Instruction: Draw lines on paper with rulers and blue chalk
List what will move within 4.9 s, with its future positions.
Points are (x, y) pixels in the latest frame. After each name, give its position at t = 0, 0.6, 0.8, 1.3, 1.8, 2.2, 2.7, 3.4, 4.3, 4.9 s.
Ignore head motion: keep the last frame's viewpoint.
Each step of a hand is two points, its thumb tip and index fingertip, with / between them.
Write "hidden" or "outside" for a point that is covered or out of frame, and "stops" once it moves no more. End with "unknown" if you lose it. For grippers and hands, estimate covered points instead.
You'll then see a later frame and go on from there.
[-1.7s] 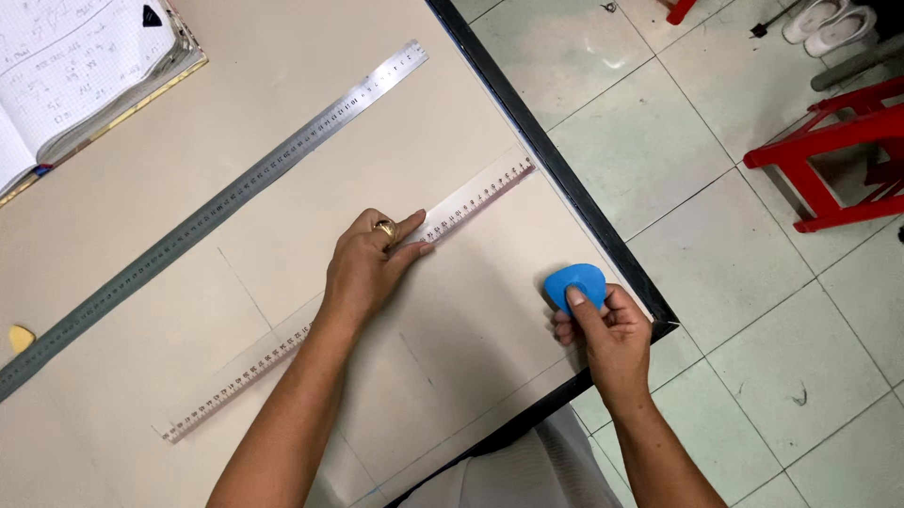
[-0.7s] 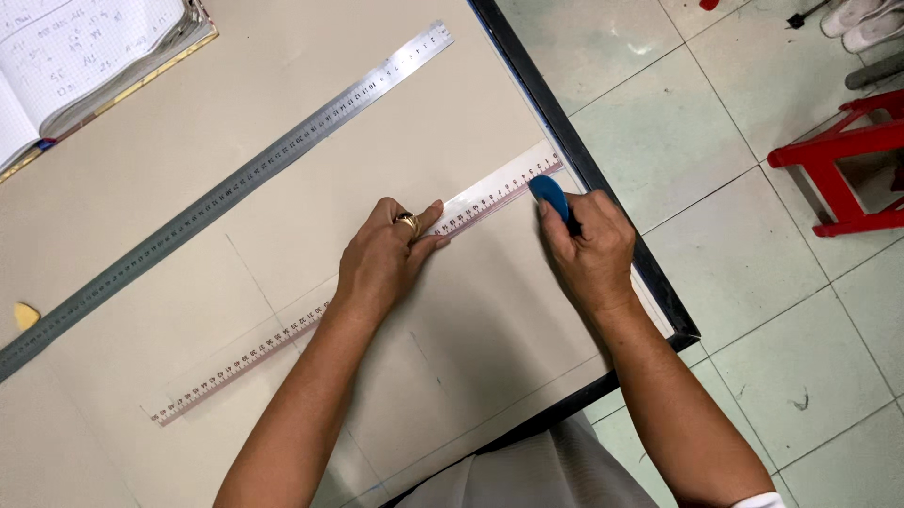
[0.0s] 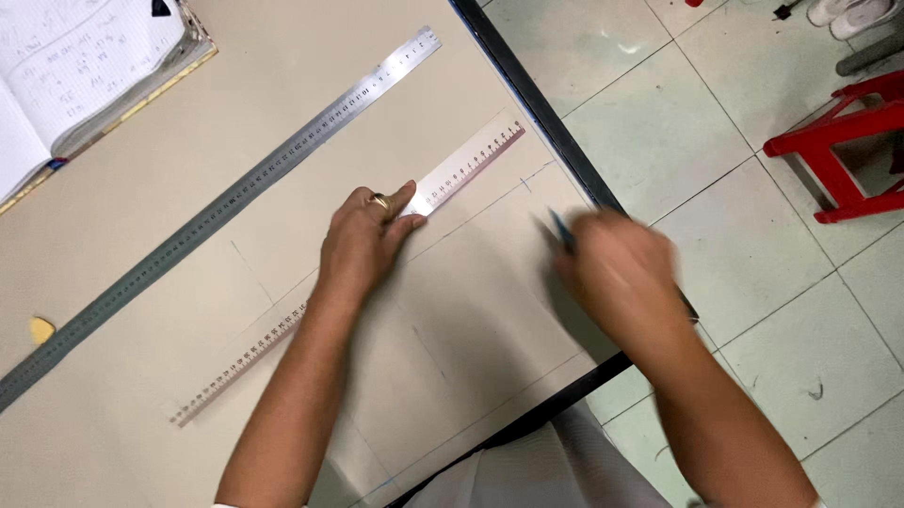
clear plastic ruler with red edge: (343, 270) (660, 413) (689, 450) (751, 447) (749, 439) (754, 441) (722, 405) (728, 397) (659, 306) (657, 294)
blue triangular tailor's chalk: (562, 230) (713, 435) (737, 437) (813, 435) (804, 423) (789, 395) (658, 236) (628, 259) (760, 337) (765, 315)
left hand: (415, 216)/(409, 185) (608, 336)/(597, 334) (635, 362)/(624, 363) (633, 313)/(632, 298) (622, 298)/(625, 288) (636, 304)/(626, 286) (636, 305)/(623, 273) (622, 313)/(607, 284) (543, 221)/(526, 205) (567, 234)/(538, 209)
right hand: (568, 256)/(583, 258) (708, 446)/(706, 429) (730, 444)/(729, 433) (804, 440)/(798, 434) (795, 427)/(787, 421) (779, 400)/(780, 398) (656, 243)/(647, 232) (650, 252)/(650, 253) (755, 345)/(748, 339) (759, 323)/(754, 320)

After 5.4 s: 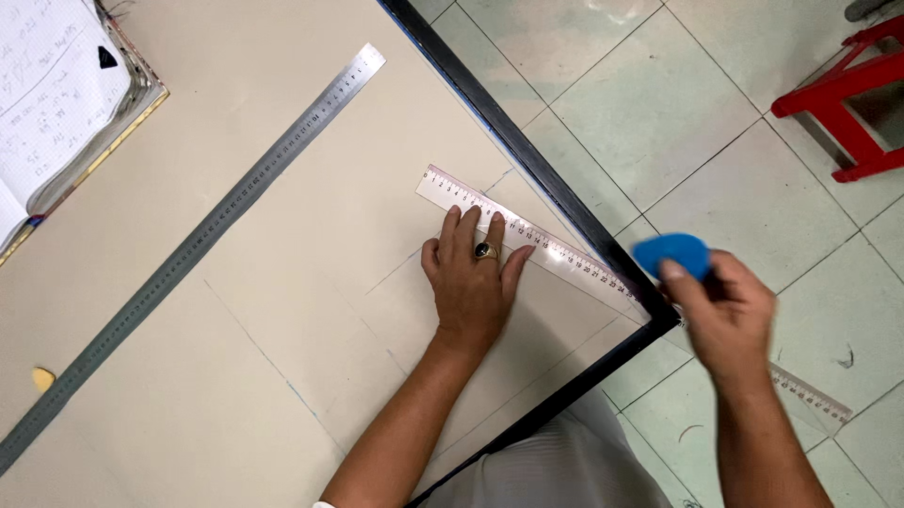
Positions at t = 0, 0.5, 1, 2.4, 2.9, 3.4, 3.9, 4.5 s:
clear plastic ruler with red edge: (629, 298) (624, 297) (620, 300) (669, 250) (690, 204) (471, 276) (312, 323) (403, 408)
blue triangular tailor's chalk: (672, 257) (507, 184) (481, 177) (786, 320) (782, 308) (580, 360) (498, 431) (595, 463)
left hand: (530, 243)/(498, 220) (528, 249)/(513, 235) (547, 256)/(523, 253) (544, 304)/(488, 241) (535, 305)/(476, 243) (405, 295)/(398, 260) (296, 341)/(279, 299) (413, 411)/(415, 373)
right hand: (668, 271)/(670, 265) (510, 193)/(514, 155) (484, 189)/(474, 154) (787, 323)/(773, 326) (781, 306)/(767, 315) (586, 371)/(584, 354) (501, 433)/(495, 413) (603, 469)/(601, 464)

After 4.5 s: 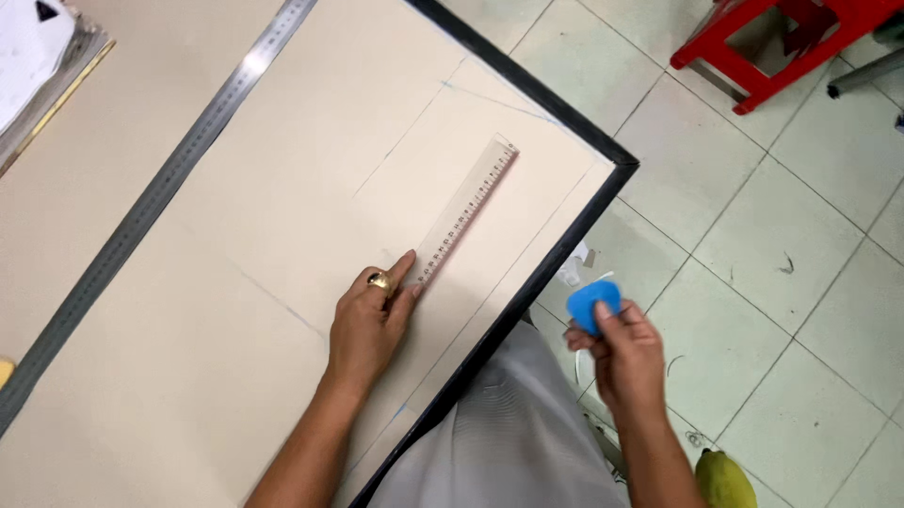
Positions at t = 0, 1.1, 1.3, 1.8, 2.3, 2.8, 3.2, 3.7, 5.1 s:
clear plastic ruler with red edge: (407, 291) (426, 324) (427, 323) (403, 223) (660, 217) (690, 244) (684, 246) (678, 240) (674, 224)
blue triangular tailor's chalk: (595, 305) (533, 221) (525, 222) (584, 189) (738, 219) (741, 232) (733, 233) (580, 88) (690, 147)
left hand: (417, 290)/(411, 255) (464, 283)/(446, 254) (464, 279)/(440, 251) (393, 189)/(381, 175) (580, 176)/(518, 155) (579, 176)/(541, 137) (571, 172)/(535, 132) (579, 168)/(536, 134) (566, 184)/(520, 152)
right hand: (602, 305)/(600, 307) (529, 229)/(533, 217) (524, 230)/(525, 219) (586, 202)/(580, 190) (734, 223)/(727, 224) (741, 233)/(732, 236) (732, 234)/(723, 240) (576, 106)/(577, 90) (693, 158)/(677, 145)

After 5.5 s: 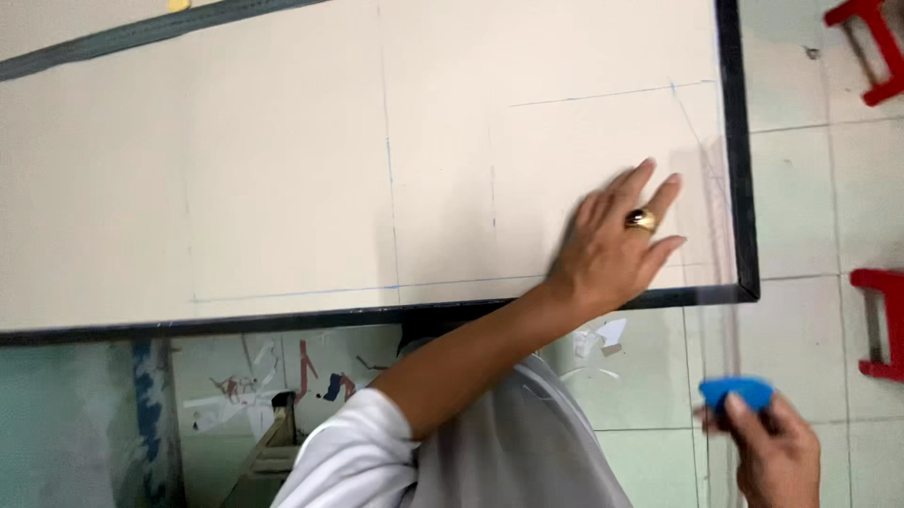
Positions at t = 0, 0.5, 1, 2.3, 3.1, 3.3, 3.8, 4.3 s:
clear plastic ruler with red edge: (720, 332) (668, 178) (481, 236) (486, 245) (498, 238) stops
blue triangular tailor's chalk: (736, 394) (627, 201) (645, 201) (653, 210) (651, 203) stops
left hand: (674, 241)/(671, 183) (482, 268)/(487, 216) (400, 285)/(392, 247) (398, 297)/(390, 262) (412, 287)/(406, 255) (397, 292)/(392, 259) (388, 289)/(380, 261) (410, 284)/(401, 255)
right hand: (731, 392)/(725, 385) (632, 200)/(631, 194) (633, 209)/(655, 192) (643, 212)/(666, 207) (647, 202)/(664, 212) stops

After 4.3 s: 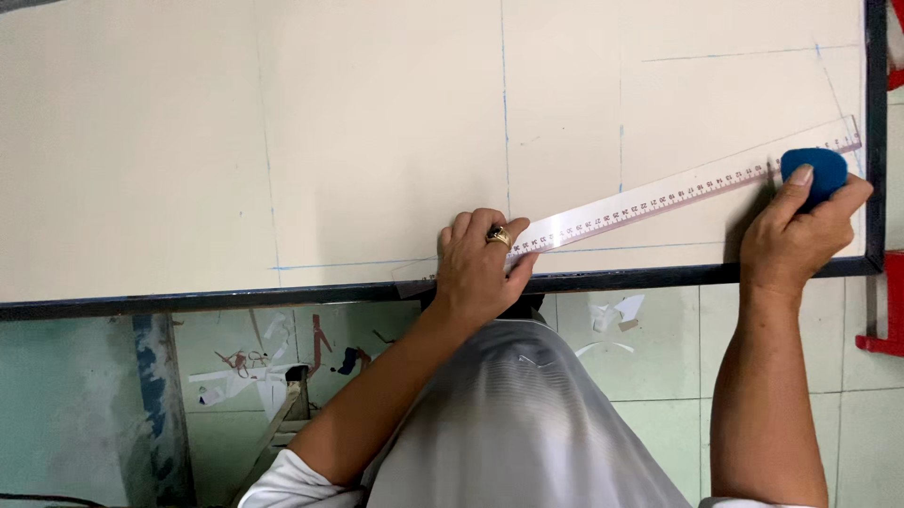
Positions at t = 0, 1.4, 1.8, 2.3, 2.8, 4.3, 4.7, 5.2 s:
clear plastic ruler with red edge: (629, 206) (626, 207) (629, 205) (610, 213) (560, 135) (517, 136) stops
blue triangular tailor's chalk: (814, 174) (566, 266) (558, 268) (551, 278) (596, 269) (547, 220) (547, 227) (551, 266)
left hand: (532, 255)/(524, 224) (538, 251)/(535, 222) (532, 255)/(536, 223) (532, 253)/(536, 222) (542, 180)/(538, 140) (520, 223)/(509, 197) stops
right hand: (810, 173)/(823, 186) (562, 268)/(575, 280) (553, 269)/(567, 280) (541, 288)/(561, 297) (591, 275)/(598, 287) (544, 228)/(559, 238) (543, 234)/(558, 244) (545, 279)/(566, 288)

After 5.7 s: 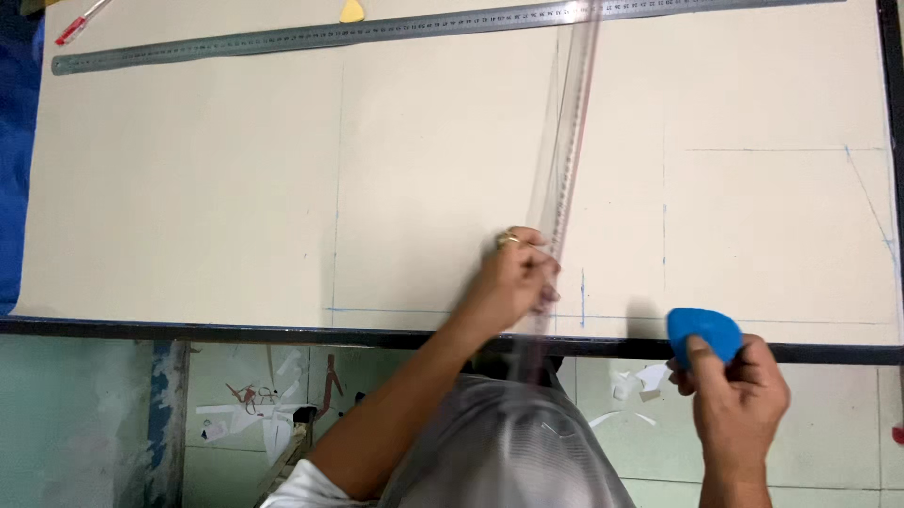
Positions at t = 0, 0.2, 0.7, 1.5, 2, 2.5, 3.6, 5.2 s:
clear plastic ruler with red edge: (559, 183) (528, 179) (527, 184) (564, 204) (552, 210) (560, 198) (540, 208) (545, 217)
blue triangular tailor's chalk: (703, 336) (710, 337) (717, 316) (655, 266) (652, 270) (644, 267) (511, 287) (622, 273)
left hand: (548, 267)/(545, 252) (514, 247)/(511, 233) (510, 236)/(504, 235) (509, 247)/(502, 232) (499, 245)/(484, 234) (473, 203)/(452, 152) (511, 211)/(487, 211) unknown
right hand: (694, 338)/(703, 356) (704, 338)/(708, 349) (708, 319)/(714, 330) (650, 265)/(651, 272) (645, 267)/(652, 275) (635, 263)/(641, 277) (505, 285)/(506, 293) (615, 271)/(626, 285)

